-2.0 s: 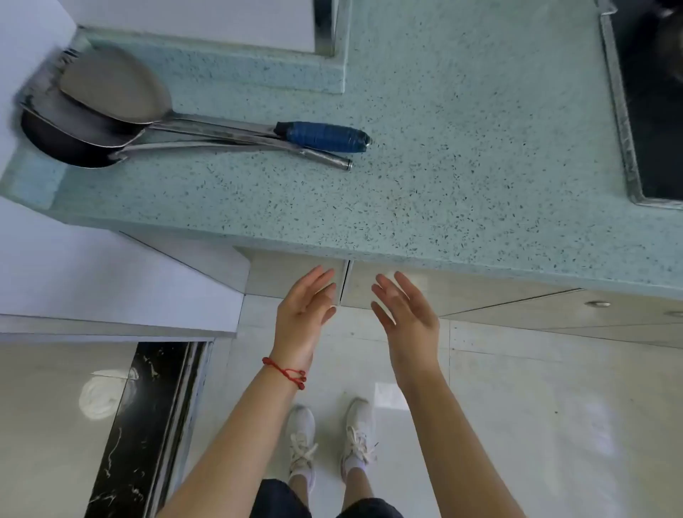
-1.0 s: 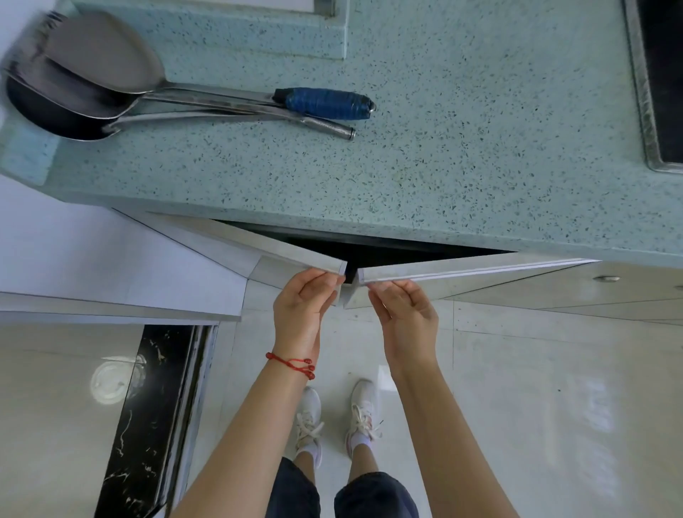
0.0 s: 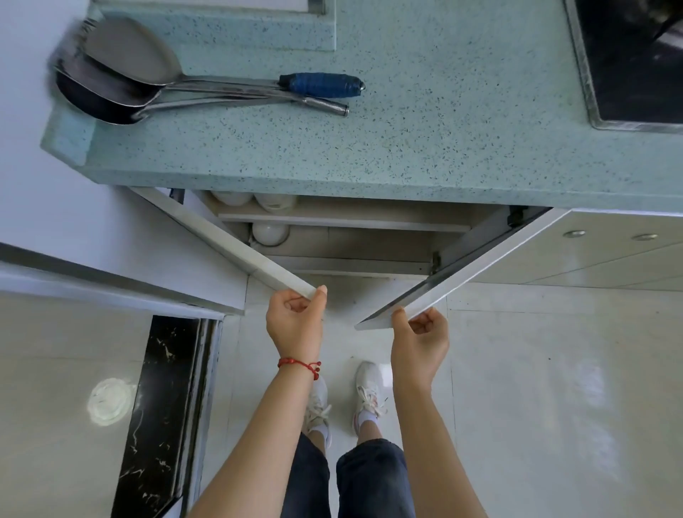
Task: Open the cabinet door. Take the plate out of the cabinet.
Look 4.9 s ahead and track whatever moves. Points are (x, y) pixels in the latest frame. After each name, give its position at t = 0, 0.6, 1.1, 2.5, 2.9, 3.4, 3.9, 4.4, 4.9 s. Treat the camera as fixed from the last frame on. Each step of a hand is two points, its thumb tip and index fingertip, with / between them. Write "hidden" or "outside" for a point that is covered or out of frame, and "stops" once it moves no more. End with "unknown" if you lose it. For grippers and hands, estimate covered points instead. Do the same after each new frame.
cabinet door with pale frame: (239, 250) (217, 267) (210, 287) (168, 304) stops
cabinet door with pale frame: (454, 276) (469, 316) (504, 347) (495, 291) stops
left hand: (319, 284)/(305, 296) (276, 344)/(267, 347) (223, 386)/(220, 390) (317, 391)/(306, 353) (315, 320)/(308, 287) (338, 290)/(331, 262) (348, 272)/(342, 253) (357, 250)/(353, 233) (368, 240)/(365, 225)
right hand: (398, 305)/(410, 311) (444, 359)/(448, 367) (510, 414)/(518, 443) (423, 393)/(437, 358) (402, 318)/(415, 293) (412, 280)/(422, 261) (390, 262)/(398, 247) (380, 246)/(386, 234) (382, 246)/(386, 233)

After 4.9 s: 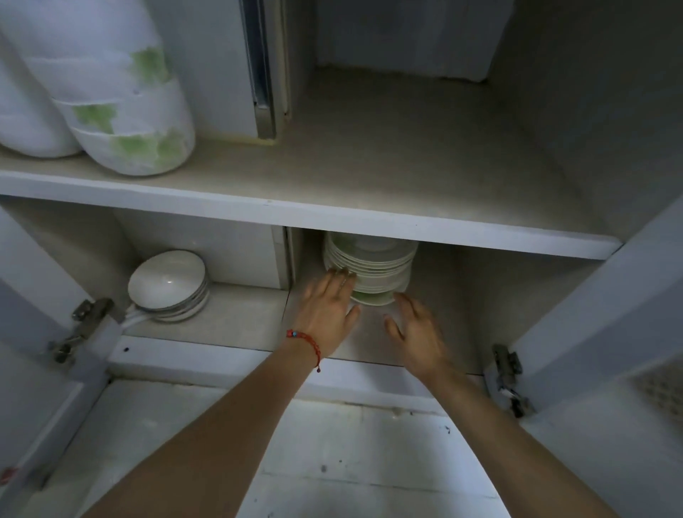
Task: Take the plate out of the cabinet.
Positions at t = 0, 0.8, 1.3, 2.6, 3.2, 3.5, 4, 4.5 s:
white plate with green floral pattern: (371, 244) (371, 244) (371, 244) (370, 249) (372, 252) (374, 258) (371, 275) (368, 317)
left hand: (356, 302)/(352, 271) (363, 284)/(362, 257) (365, 278)/(364, 252) (349, 259)/(348, 265) (347, 266)/(348, 260) (353, 280)/(355, 272) (340, 301)/(341, 291) (326, 348)/(332, 341)
right hand: (388, 319)/(395, 293) (386, 283)/(389, 263) (386, 282)/(381, 262) (391, 258)/(388, 267) (391, 268)/(392, 273) (395, 280)/(399, 279) (404, 298)/(407, 295) (400, 352)/(403, 346)

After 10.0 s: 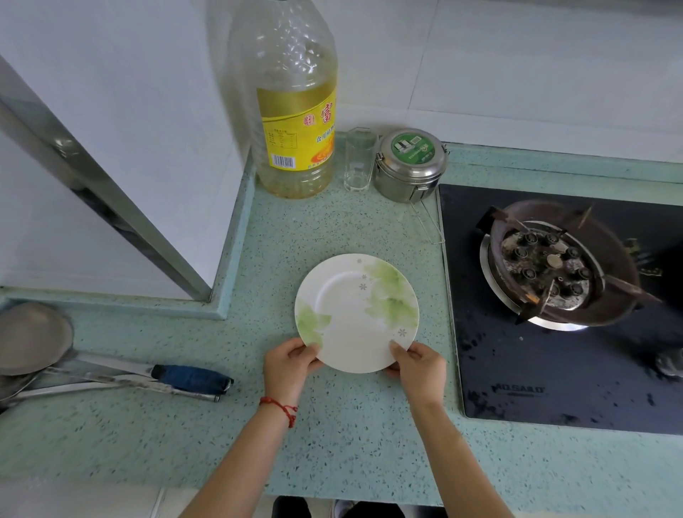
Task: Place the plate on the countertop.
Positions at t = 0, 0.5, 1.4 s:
right hand: (391, 343)/(390, 349) (392, 340)/(401, 348) (398, 345)/(410, 342)

